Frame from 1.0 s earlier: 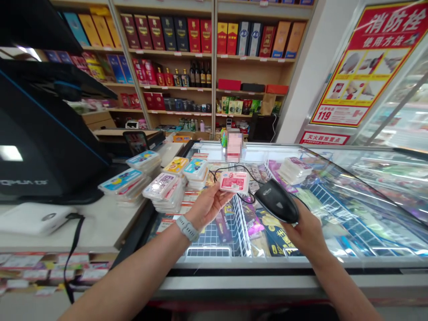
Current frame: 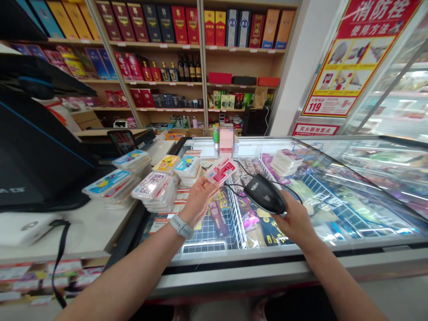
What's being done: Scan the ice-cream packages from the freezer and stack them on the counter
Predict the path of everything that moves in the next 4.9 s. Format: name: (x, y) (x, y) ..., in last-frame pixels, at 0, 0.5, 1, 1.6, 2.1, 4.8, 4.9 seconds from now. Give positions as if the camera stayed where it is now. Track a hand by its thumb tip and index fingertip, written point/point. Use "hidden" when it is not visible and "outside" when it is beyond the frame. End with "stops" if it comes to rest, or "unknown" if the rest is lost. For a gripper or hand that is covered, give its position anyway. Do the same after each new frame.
black barcode scanner: (265, 193) (264, 194) (264, 194) (265, 193) (265, 193) (287, 187) (286, 187)
red-label clear plastic package: (221, 170) (220, 170) (219, 169) (186, 197) hidden (182, 198) (182, 198)
left hand: (221, 183)/(216, 178) (221, 183)/(216, 177) (219, 182)/(213, 178) (178, 205)/(181, 204) (194, 201)/(198, 200) (277, 177)/(279, 164) (276, 178)/(279, 164)
right hand: (270, 207)/(270, 198) (269, 208)/(268, 196) (271, 207)/(269, 195) (272, 208)/(271, 197) (272, 207)/(271, 197) (286, 201)/(293, 188) (287, 202)/(292, 189)

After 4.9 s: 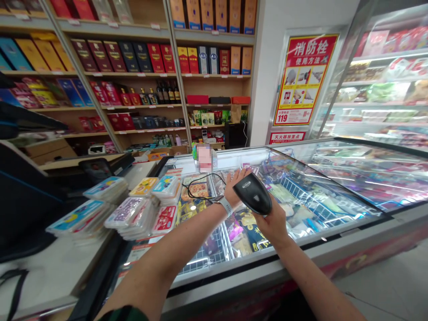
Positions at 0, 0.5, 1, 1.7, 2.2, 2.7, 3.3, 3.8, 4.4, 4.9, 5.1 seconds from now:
black barcode scanner: (253, 193) (253, 193) (252, 195) (237, 202) (235, 205) (235, 205) (237, 203) (236, 203) (239, 201) stops
purple-label clear plastic package: hidden hidden (197, 185) (188, 187) (188, 187) (187, 187) (160, 218) stops
red-label clear plastic package: hidden hidden (244, 176) (244, 176) (244, 176) (244, 176) (244, 176) (244, 176) (244, 176) (242, 178) (233, 178)
left hand: (249, 186)/(251, 173) (243, 181)/(247, 176) (194, 190)/(197, 192) (194, 193)/(191, 189) (193, 194)/(190, 189) (191, 192)/(188, 190) (162, 215)/(168, 211) (163, 227)/(170, 226) (238, 192)/(241, 177) (240, 186)/(244, 178) (227, 183)/(232, 177)
right hand: (255, 207)/(257, 194) (254, 206)/(256, 198) (252, 209)/(254, 199) (243, 214)/(242, 203) (241, 217)/(240, 205) (242, 217)/(240, 204) (244, 216)/(241, 204) (244, 216)/(241, 205) (246, 213)/(244, 201) stops

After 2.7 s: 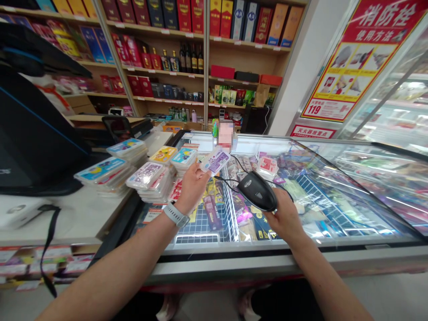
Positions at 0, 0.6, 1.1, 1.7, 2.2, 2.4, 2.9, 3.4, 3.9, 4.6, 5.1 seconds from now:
black barcode scanner: (257, 192) (259, 190) (259, 190) (264, 188) (266, 188) (267, 189) (266, 188) (264, 189) (263, 189) (261, 194) (254, 200)
purple-label clear plastic package: (216, 161) (192, 189) stops
red-label clear plastic package: (267, 165) (267, 165) (267, 165) (267, 165) (266, 166) (257, 164) (221, 178) (221, 178) (224, 178) (208, 166) (211, 168)
left hand: (212, 169)/(208, 166) (183, 185)/(188, 183) (181, 197)/(186, 197) (258, 179)/(265, 165) (261, 174)/(267, 166) (250, 167)/(256, 162) (217, 175)/(219, 172) (220, 188)/(224, 160) (228, 192)/(228, 160) (207, 167)/(214, 157) (205, 175)/(214, 155)
right hand: (262, 205)/(263, 192) (264, 205)/(265, 192) (265, 205)/(264, 193) (269, 202)/(270, 189) (270, 202)/(273, 189) (270, 202)/(273, 190) (270, 202)/(272, 191) (268, 202)/(270, 191) (268, 203)/(270, 191) (266, 206)/(265, 196) (261, 213)/(258, 200)

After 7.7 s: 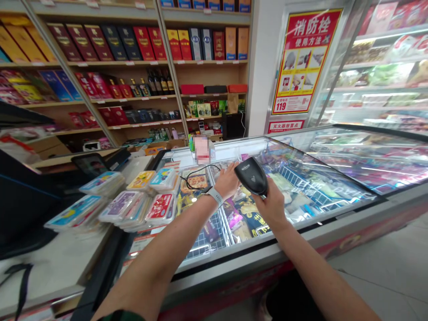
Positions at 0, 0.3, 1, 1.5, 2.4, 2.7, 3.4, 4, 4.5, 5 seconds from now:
black barcode scanner: (251, 176) (249, 177) (245, 181) (236, 187) (236, 187) (236, 188) (234, 190) (237, 187) (240, 185) (240, 185)
purple-label clear plastic package: hidden hidden (206, 176) (203, 175) (203, 174) (197, 168) (155, 206) stops
right hand: (253, 189)/(257, 181) (252, 191)/(255, 183) (249, 193)/(251, 186) (244, 198)/(241, 188) (245, 199)/(241, 190) (244, 199)/(241, 190) (244, 201)/(240, 192) (245, 199)/(242, 189) (247, 197)/(245, 187) (247, 197)/(245, 187)

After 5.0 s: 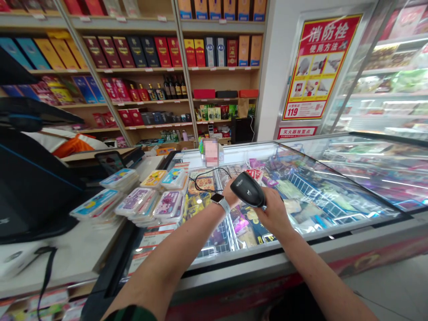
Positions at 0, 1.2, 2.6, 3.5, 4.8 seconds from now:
black barcode scanner: (248, 189) (243, 194) (241, 196) (243, 194) (247, 189)
red-label clear plastic package: (253, 175) (206, 183) (206, 184) (201, 180) (163, 202)
left hand: (251, 187)/(250, 190) (209, 193)/(205, 189) (209, 194)/(206, 190) (198, 190)/(194, 188) (229, 202)/(235, 192)
right hand: (255, 202)/(254, 192) (249, 206)/(248, 196) (251, 208)/(245, 197) (252, 205)/(249, 195) (254, 202)/(252, 193)

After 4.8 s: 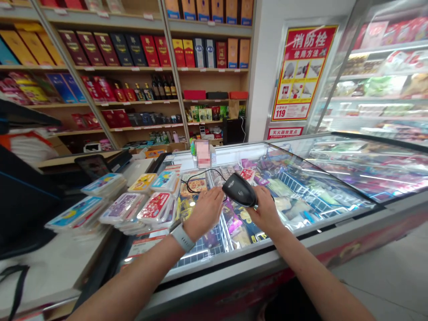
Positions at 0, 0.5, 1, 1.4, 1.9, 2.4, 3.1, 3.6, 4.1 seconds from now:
black barcode scanner: (239, 190) (241, 191) (241, 191) (241, 191) (239, 193) (233, 201) (231, 205) (233, 201) (233, 201)
red-label clear plastic package: (247, 175) (247, 175) (230, 180) (216, 184) (203, 191) (195, 195) (196, 195) (164, 179) (146, 200)
right hand: (247, 203)/(245, 194) (249, 203)/(245, 193) (248, 203)/(246, 194) (248, 203)/(246, 194) (246, 204)/(244, 194) (241, 211)/(237, 201) (242, 215)/(234, 204) (242, 211)/(236, 201) (241, 211)/(236, 201)

